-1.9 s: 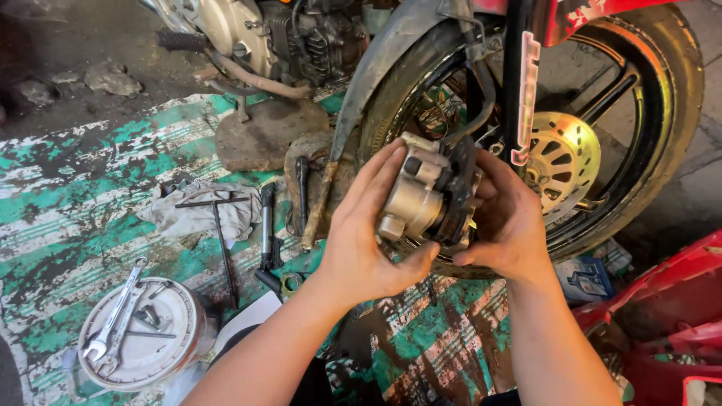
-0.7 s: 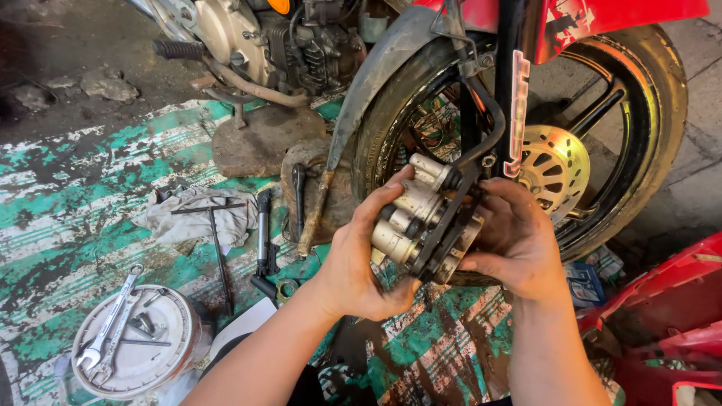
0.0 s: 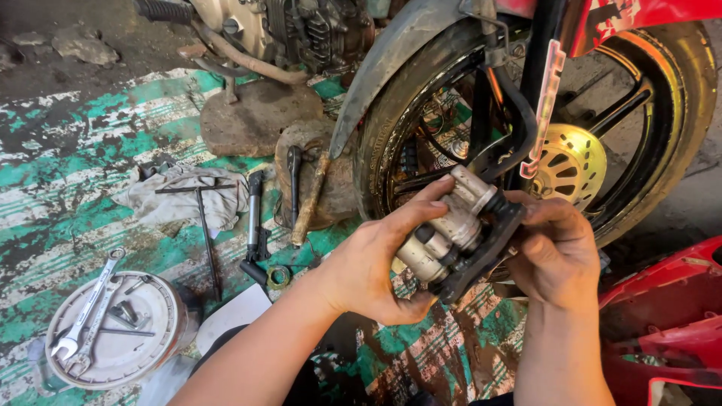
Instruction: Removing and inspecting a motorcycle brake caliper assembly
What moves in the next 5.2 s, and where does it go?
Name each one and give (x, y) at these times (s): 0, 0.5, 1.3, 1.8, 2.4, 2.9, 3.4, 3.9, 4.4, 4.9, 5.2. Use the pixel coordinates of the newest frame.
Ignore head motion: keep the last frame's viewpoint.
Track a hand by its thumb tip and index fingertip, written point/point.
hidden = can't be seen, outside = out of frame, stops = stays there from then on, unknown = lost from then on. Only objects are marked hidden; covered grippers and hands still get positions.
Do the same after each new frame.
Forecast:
silver brake caliper with black bracket: (457, 235) (452, 228) (409, 192) (417, 193) (420, 192) (423, 193) (425, 199) (429, 201) stops
left hand: (422, 299)/(443, 206) (411, 288)/(441, 193) (379, 248)/(350, 234) (386, 257)/(355, 239) (384, 262)/(356, 241) (382, 264)/(358, 243) (385, 267)/(360, 249) (387, 266)/(363, 243) (388, 268)/(363, 250) stops
right hand: (535, 248)/(534, 224) (522, 232)/(523, 220) (462, 220)/(479, 200) (478, 227)/(488, 215) (483, 225)/(488, 209) (484, 232)/(491, 208) (482, 239)/(491, 224) (481, 241)/(494, 230) (479, 238)/(491, 229) (475, 243)/(494, 223) (476, 246)/(497, 226)

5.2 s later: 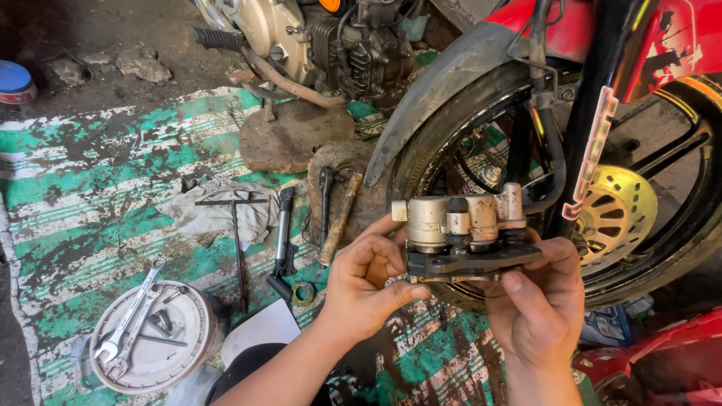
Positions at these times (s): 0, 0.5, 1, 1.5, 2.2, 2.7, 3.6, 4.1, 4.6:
right hand: (513, 282)/(537, 263) (486, 293)/(526, 263) (487, 291)/(528, 266) (495, 293)/(530, 264) (507, 291)/(532, 257) (529, 273)/(538, 257) (500, 283)/(531, 253) (518, 284)/(521, 253) (490, 290)/(524, 253)

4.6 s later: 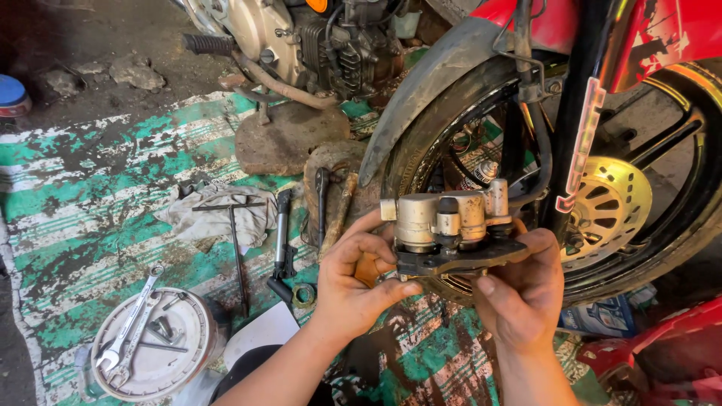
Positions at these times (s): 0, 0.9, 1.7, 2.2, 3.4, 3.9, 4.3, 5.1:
silver brake caliper with black bracket: (452, 231) (453, 235) (451, 232) (454, 235) (438, 231) stops
left hand: (412, 289)/(390, 266) (417, 295)/(392, 275) (415, 291)/(388, 271) (417, 296)/(391, 275) (405, 279)/(373, 246) (405, 274)/(374, 241) (397, 269)/(379, 240) (403, 268)/(376, 235)
right hand: (483, 288)/(517, 250) (480, 288)/(517, 258) (478, 283)/(517, 250) (496, 282)/(518, 244) (456, 272)/(497, 210) (452, 271)/(494, 209) (450, 269)/(493, 208) (472, 285)/(494, 206)

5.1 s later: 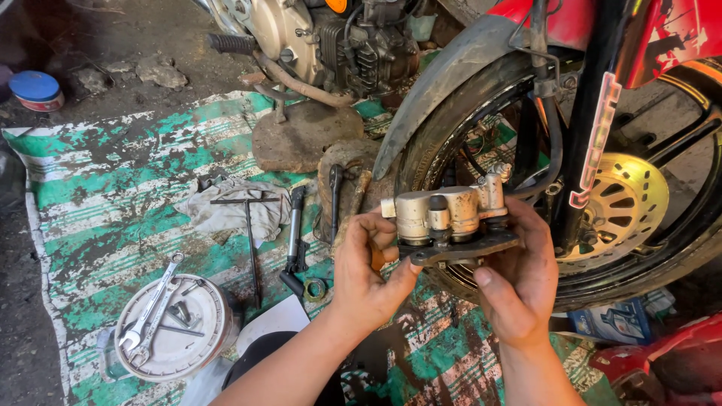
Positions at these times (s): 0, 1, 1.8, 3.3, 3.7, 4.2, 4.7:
left hand: (415, 260)/(390, 228) (404, 254)/(390, 224) (415, 262)/(388, 226) (405, 264)/(398, 239) (398, 256)/(391, 232) (394, 254)/(384, 230) (402, 254)/(398, 244)
right hand: (484, 278)/(507, 201) (482, 270)/(507, 199) (483, 275)/(506, 200) (497, 271)/(528, 234) (493, 271)/(524, 239) (487, 271)/(525, 239) (495, 272)/(530, 231)

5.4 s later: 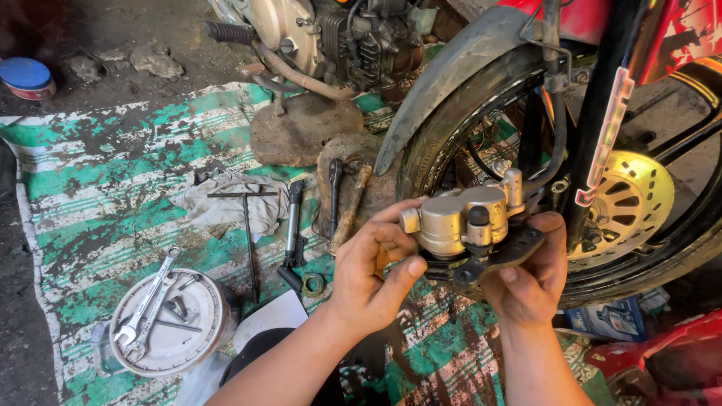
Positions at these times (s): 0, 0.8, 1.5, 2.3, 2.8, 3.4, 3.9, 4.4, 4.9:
silver brake caliper with black bracket: (469, 231) (463, 222) (461, 220) (424, 247) (418, 243) (428, 229) (436, 196) (442, 209) (457, 211)
motorcycle front wheel with brake disc: (591, 208) (591, 208) (591, 208) (591, 208) (591, 208) (591, 208) (591, 208) (571, 209) (557, 204)
left hand: (420, 258)/(410, 244) (411, 266)/(394, 233) (415, 268)/(390, 234) (406, 245)/(405, 194) (427, 263)/(431, 215) (439, 221)/(417, 207) (470, 195)/(415, 180) (457, 218)/(416, 193) (477, 220)/(430, 200)
right hand: (497, 273)/(535, 226) (486, 272)/(526, 242) (488, 268)/(525, 239) (463, 274)/(488, 231) (454, 261)/(468, 225) (491, 279)/(500, 217) (512, 343)/(506, 302) (533, 322)/(532, 297) (545, 307)/(547, 294)

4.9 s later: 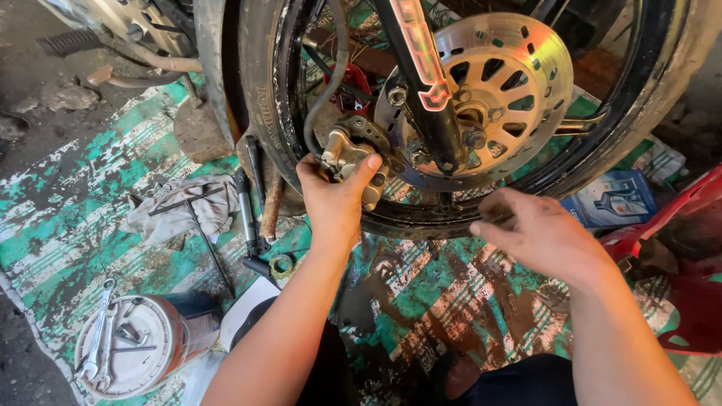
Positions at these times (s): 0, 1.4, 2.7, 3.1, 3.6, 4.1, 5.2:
silver brake caliper with black bracket: (354, 158) (363, 153) (371, 160) (369, 158) (364, 159) (364, 147) (363, 125)
left hand: (371, 163)/(328, 155) (368, 161)/(348, 145) (401, 183)/(360, 144) (404, 187)/(363, 141) (396, 180)/(359, 149) (386, 155)/(358, 136) (391, 128)/(362, 115)
right hand: (481, 231)/(489, 213) (489, 174)/(496, 161) (492, 172)/(502, 162) (499, 177)/(505, 163) (490, 173)/(494, 168) (464, 183)/(479, 177) (517, 161)/(521, 173)

